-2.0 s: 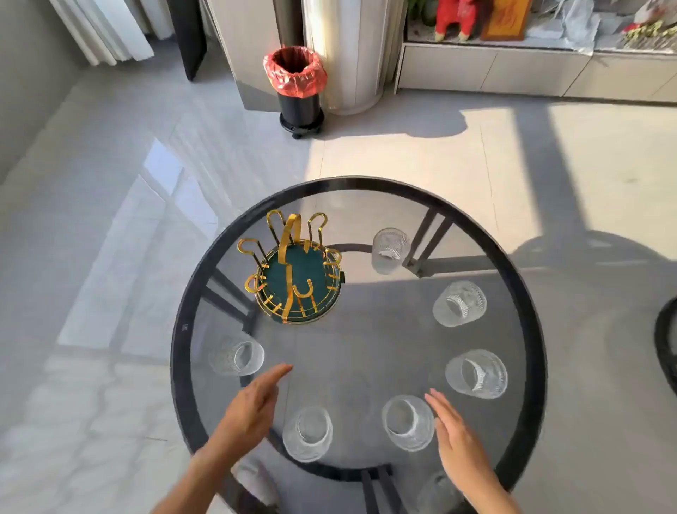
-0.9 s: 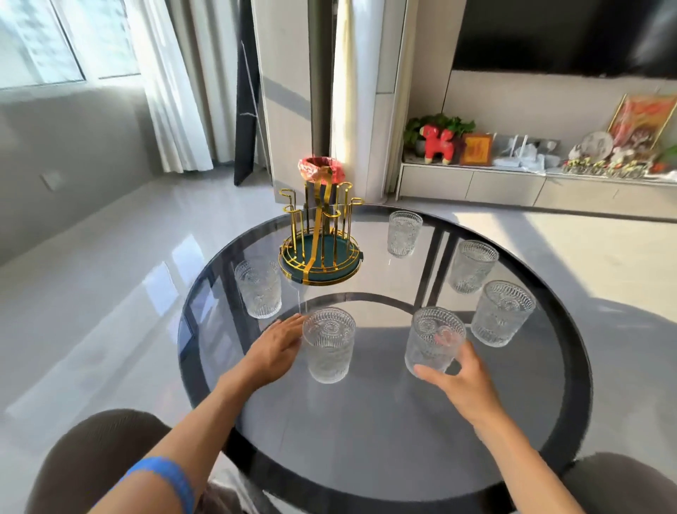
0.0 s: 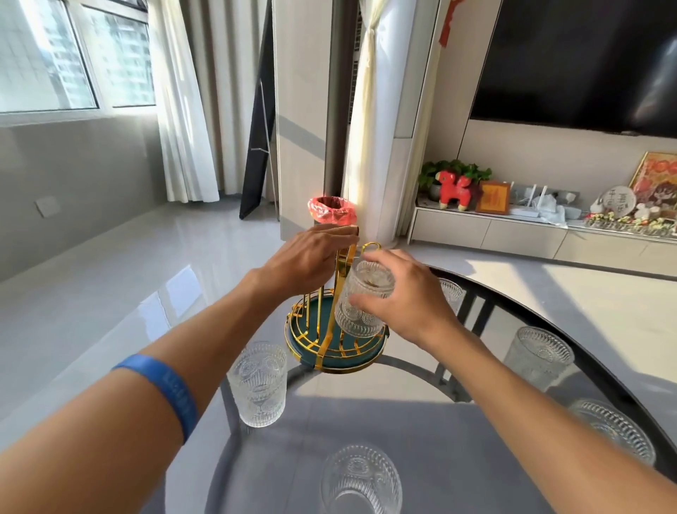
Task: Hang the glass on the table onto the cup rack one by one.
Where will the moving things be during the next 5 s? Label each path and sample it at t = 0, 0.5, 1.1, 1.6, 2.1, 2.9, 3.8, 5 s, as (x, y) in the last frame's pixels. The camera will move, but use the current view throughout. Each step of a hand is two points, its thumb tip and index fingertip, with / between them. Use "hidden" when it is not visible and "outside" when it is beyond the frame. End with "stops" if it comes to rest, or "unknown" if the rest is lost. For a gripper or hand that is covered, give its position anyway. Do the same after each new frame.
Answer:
ribbed clear glass: (364, 298) (358, 318) stops
ribbed clear glass: (258, 384) (258, 384) (268, 383) (407, 316) (408, 257) (401, 301) stops
ribbed clear glass: (361, 485) (361, 485) (361, 485) (361, 485) (361, 485) (361, 485) (323, 337) (304, 303)
left hand: (326, 252)/(354, 238) (344, 263)/(346, 235) (299, 399)/(274, 333) (384, 347)/(369, 299) (354, 241)/(357, 229) (313, 296)/(313, 275) (291, 322)/(302, 320) (318, 317)/(310, 279)
right hand: (348, 297)/(361, 255) (348, 317)/(354, 278) (363, 364)/(370, 350) (426, 298)/(424, 294) (398, 264)/(412, 230) (406, 337)/(415, 304) (315, 391)/(350, 323) (373, 317)/(369, 278)

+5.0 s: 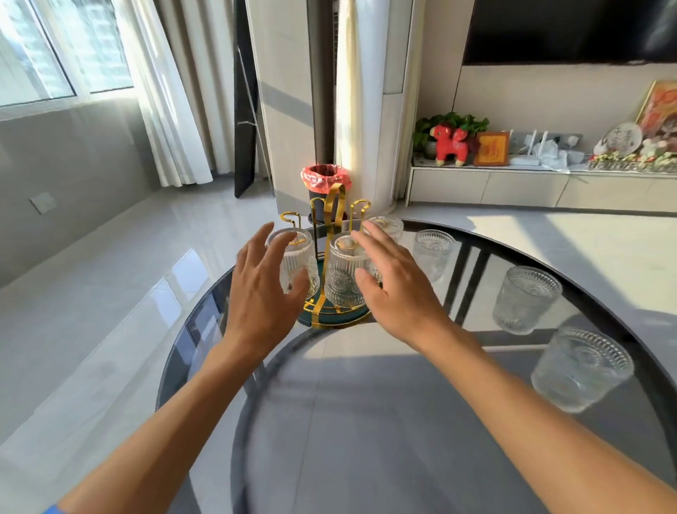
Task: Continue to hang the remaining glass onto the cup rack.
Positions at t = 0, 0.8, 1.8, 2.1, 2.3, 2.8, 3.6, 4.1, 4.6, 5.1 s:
ribbed clear glass: (581, 370) (595, 375) (275, 185) (287, 205) (288, 223) stops
ribbed clear glass: (526, 300) (526, 300) (526, 300) (526, 300) (526, 300) (526, 300) (513, 299) (432, 190) (367, 190) (360, 214)
left hand: (308, 273)/(296, 237) (427, 416)/(416, 387) (288, 171)/(253, 154) (304, 216)/(286, 185) (305, 232)/(294, 213) (357, 225)/(363, 212) (435, 365)/(434, 338) (379, 245)/(381, 246) (332, 184)/(331, 201) (340, 171)/(326, 196)
right hand: (360, 267)/(354, 230) (545, 382)/(629, 353) (326, 185)/(327, 178) (326, 197)/(328, 187) (328, 198)/(329, 184) (444, 267)/(435, 273) (486, 322)/(522, 301) (430, 185)/(460, 161) (355, 189)/(367, 167) (355, 219)/(360, 206)

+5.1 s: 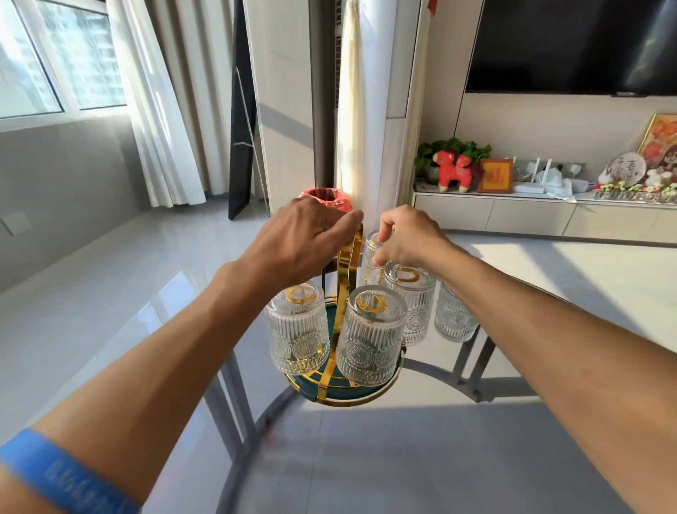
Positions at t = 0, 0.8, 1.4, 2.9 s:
ribbed clear glass: (457, 316) (457, 316) (471, 321) (330, 217)
left hand: (362, 210)/(339, 238) (499, 392)/(456, 331) (498, 348)/(454, 321) (344, 225)/(335, 183)
right hand: (371, 262)/(379, 247) (510, 403)/(493, 394) (527, 412)/(519, 381) (370, 283)/(333, 246)

